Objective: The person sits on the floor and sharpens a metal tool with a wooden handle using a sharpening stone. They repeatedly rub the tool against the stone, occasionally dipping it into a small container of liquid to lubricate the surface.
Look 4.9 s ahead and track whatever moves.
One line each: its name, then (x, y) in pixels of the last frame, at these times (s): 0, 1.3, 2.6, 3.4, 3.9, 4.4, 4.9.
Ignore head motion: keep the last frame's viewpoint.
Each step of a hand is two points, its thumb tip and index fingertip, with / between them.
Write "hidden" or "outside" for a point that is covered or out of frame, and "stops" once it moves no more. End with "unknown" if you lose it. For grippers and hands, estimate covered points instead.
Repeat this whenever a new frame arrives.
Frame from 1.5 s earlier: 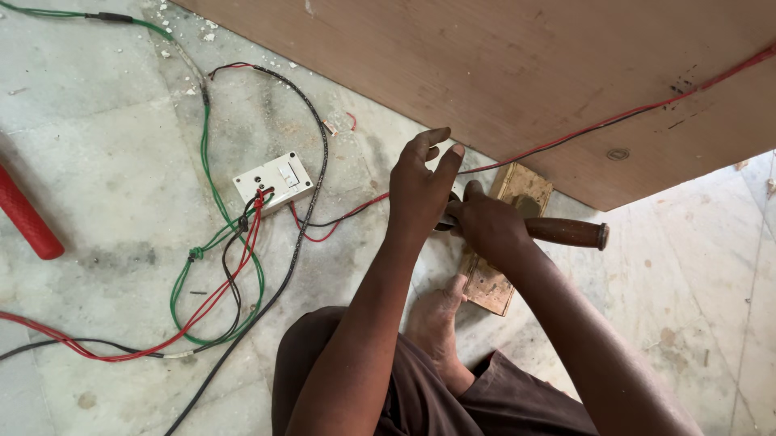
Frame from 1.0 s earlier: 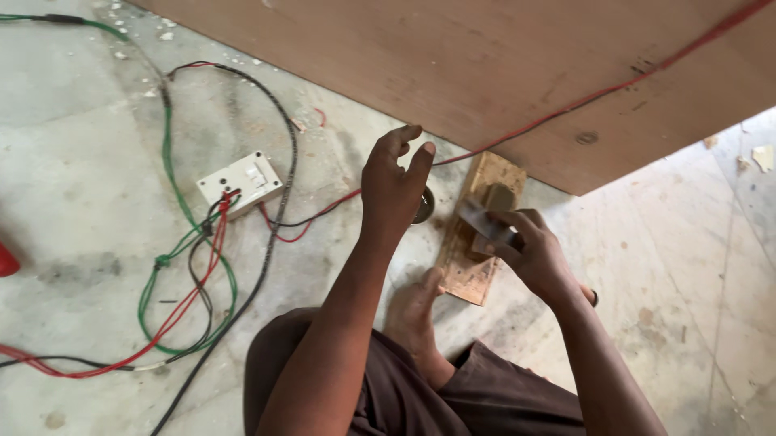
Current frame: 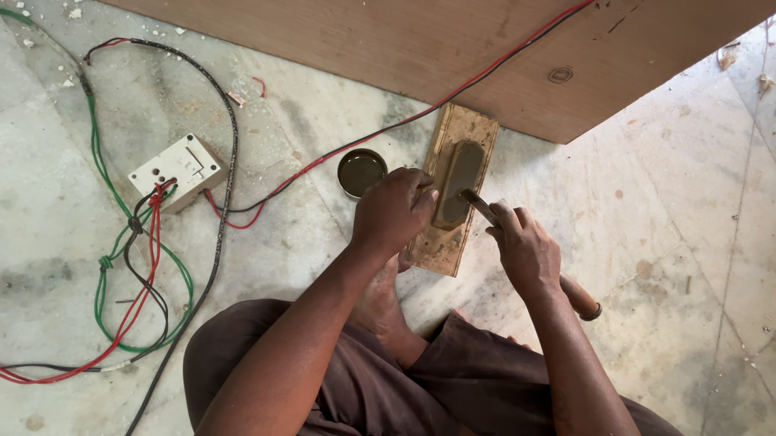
chisel with wooden handle: (531, 254) (550, 258) (541, 252) (542, 281) (544, 281) (547, 275) (544, 268)
left hand: (433, 193)/(426, 181) (454, 251)/(468, 217) (442, 253)/(454, 201) (436, 265)/(454, 226) (431, 264)/(452, 225) (435, 262)/(457, 217) (439, 255)/(460, 208)
right hand: (488, 229)/(495, 208) (478, 229)/(475, 197) (464, 207)/(459, 188) (468, 233)/(464, 205) (471, 230)/(468, 205) (473, 226)/(471, 199) (477, 211)/(472, 195)

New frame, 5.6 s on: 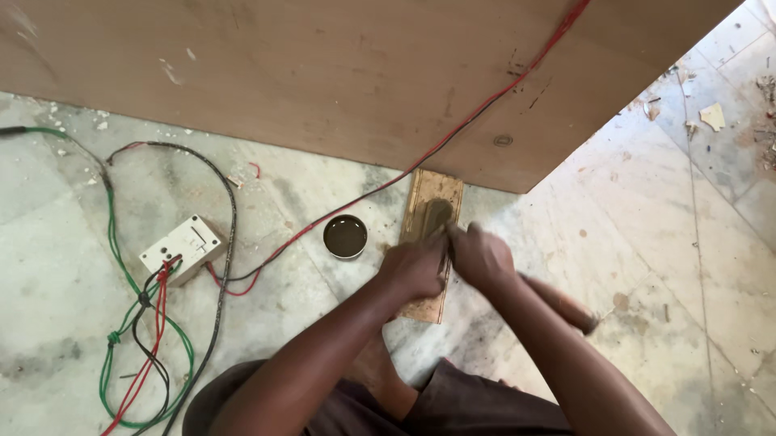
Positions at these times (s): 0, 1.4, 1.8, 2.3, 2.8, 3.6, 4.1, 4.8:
chisel with wooden handle: (518, 279) (493, 277) (506, 273) (500, 274) (505, 268) (499, 277) (507, 281) (500, 318)
left hand: (431, 284)/(438, 251) (423, 276)/(431, 234) (441, 263)/(448, 226) (438, 271)/(435, 235) (444, 277)/(441, 235) (432, 288)/(429, 249) (428, 286)/(432, 242) (421, 319)/(422, 281)
right hand: (457, 243)/(451, 226) (436, 253)/(437, 250) (451, 233)/(449, 226) (445, 240)/(447, 234) (449, 239)/(450, 232) (435, 253)/(440, 249) (448, 240)/(448, 223) (438, 280)/(439, 276)

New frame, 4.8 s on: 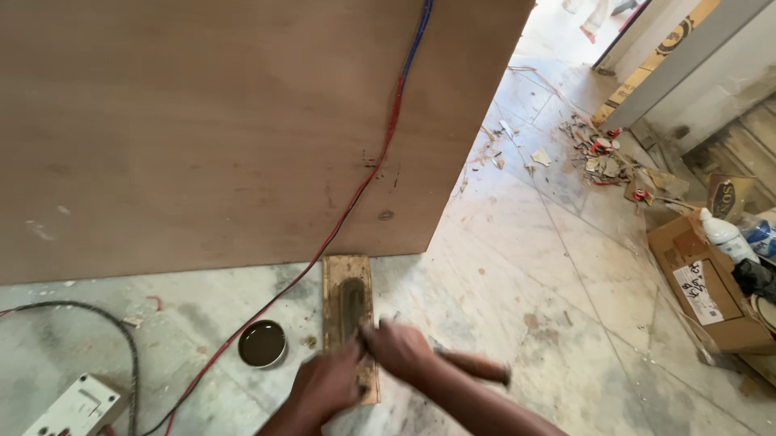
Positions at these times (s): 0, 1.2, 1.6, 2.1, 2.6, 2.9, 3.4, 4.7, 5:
chisel with wooden handle: (435, 355) (420, 311) (426, 337) (424, 342) (422, 331) (426, 348) (423, 357) (415, 315) (420, 337)
left hand: (363, 387)/(355, 348) (352, 358)/(347, 306) (346, 368)/(350, 321) (360, 358)/(349, 336) (364, 350)/(349, 336) (359, 355)/(349, 333) (355, 366)/(350, 362) (355, 328)/(349, 327) (353, 349)/(348, 340)
right hand: (370, 342)/(371, 337) (361, 305)/(360, 301) (361, 324)/(355, 302) (361, 345)/(355, 318) (361, 342)/(359, 313) (359, 362)/(355, 321) (358, 360)/(349, 330) (356, 311)/(356, 303) (358, 335)/(352, 318)

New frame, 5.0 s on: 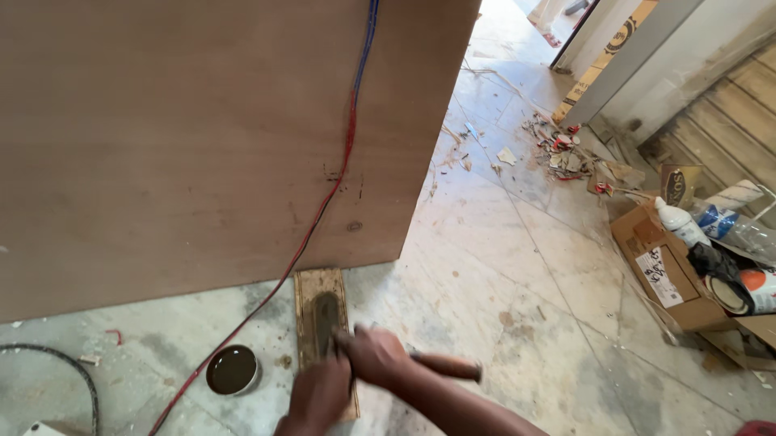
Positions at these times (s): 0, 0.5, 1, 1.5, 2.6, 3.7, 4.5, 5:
chisel with wooden handle: (409, 357) (400, 351) (400, 340) (403, 341) (405, 338) (410, 367) (403, 353) (409, 357)
left hand: (342, 376)/(337, 367) (336, 374)/(333, 366) (338, 356)/(331, 349) (345, 359)/(338, 351) (347, 352)/(339, 357) (343, 377)/(339, 371) (337, 375)/(336, 379) (340, 368)/(338, 369)
right hand: (347, 361)/(340, 344) (337, 351)/(335, 341) (340, 341)/(333, 326) (345, 340)/(340, 332) (346, 341)/(345, 329) (345, 356)/(345, 350) (340, 349)/(337, 343) (348, 342)/(342, 334)

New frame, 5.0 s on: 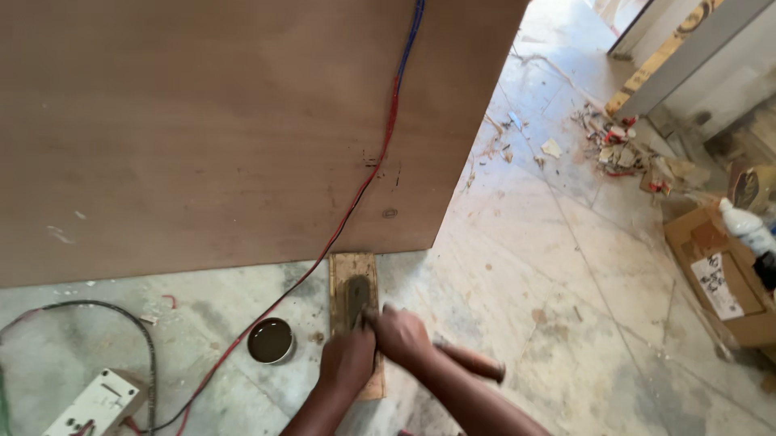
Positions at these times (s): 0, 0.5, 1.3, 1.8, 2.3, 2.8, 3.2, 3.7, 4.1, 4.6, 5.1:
chisel with wooden handle: (433, 346) (442, 336) (447, 381) (441, 350) (438, 326) (381, 346) (358, 322) (353, 333) (363, 353) (432, 362) (448, 366)
left hand: (365, 350)/(363, 351) (377, 331)/(373, 331) (376, 382)/(371, 372) (372, 355)/(370, 357) (367, 321)/(364, 308) (266, 317)/(255, 305) (279, 316)/(273, 301) (270, 317)/(264, 304) (274, 314)/(267, 301) (330, 331)/(323, 313) (361, 355)/(352, 337)
right hand: (374, 326)/(368, 317) (383, 319)/(375, 305) (379, 360)/(371, 350) (376, 339)/(371, 330) (375, 308)/(372, 295) (317, 357)/(319, 330) (315, 350)/(321, 338) (305, 360)/(304, 344) (313, 371)/(301, 342) (387, 357)/(384, 319) (406, 352)/(402, 325)

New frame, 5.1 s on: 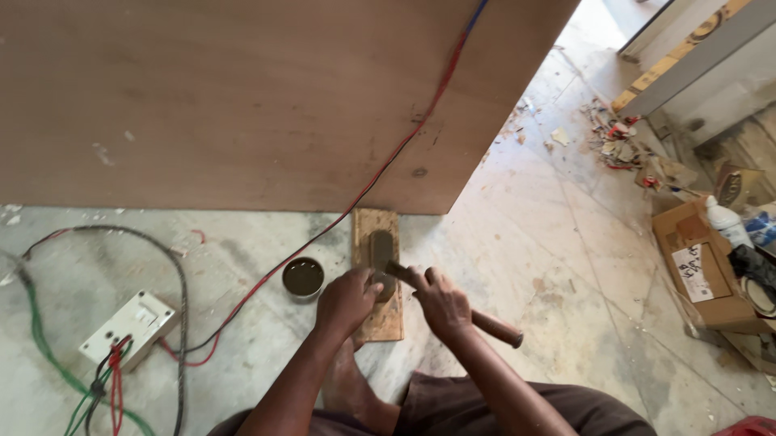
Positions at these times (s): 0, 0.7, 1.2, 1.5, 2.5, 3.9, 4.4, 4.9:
chisel with wooden handle: (455, 305) (446, 304) (446, 286) (449, 282) (451, 276) (455, 263) stops
left hand: (380, 286)/(370, 272) (394, 294)/(389, 271) (389, 300)/(390, 269) (388, 302)/(387, 275) (389, 287)/(385, 264) (394, 268)/(393, 252) (390, 275)/(391, 242) (391, 283)/(387, 253)
right hand: (416, 292)/(415, 267) (416, 285)/(408, 262) (402, 277)/(394, 253) (394, 271)/(391, 254) (395, 259)/(391, 249) (401, 247)/(396, 235) (401, 246)/(395, 236) (398, 246)/(395, 244)

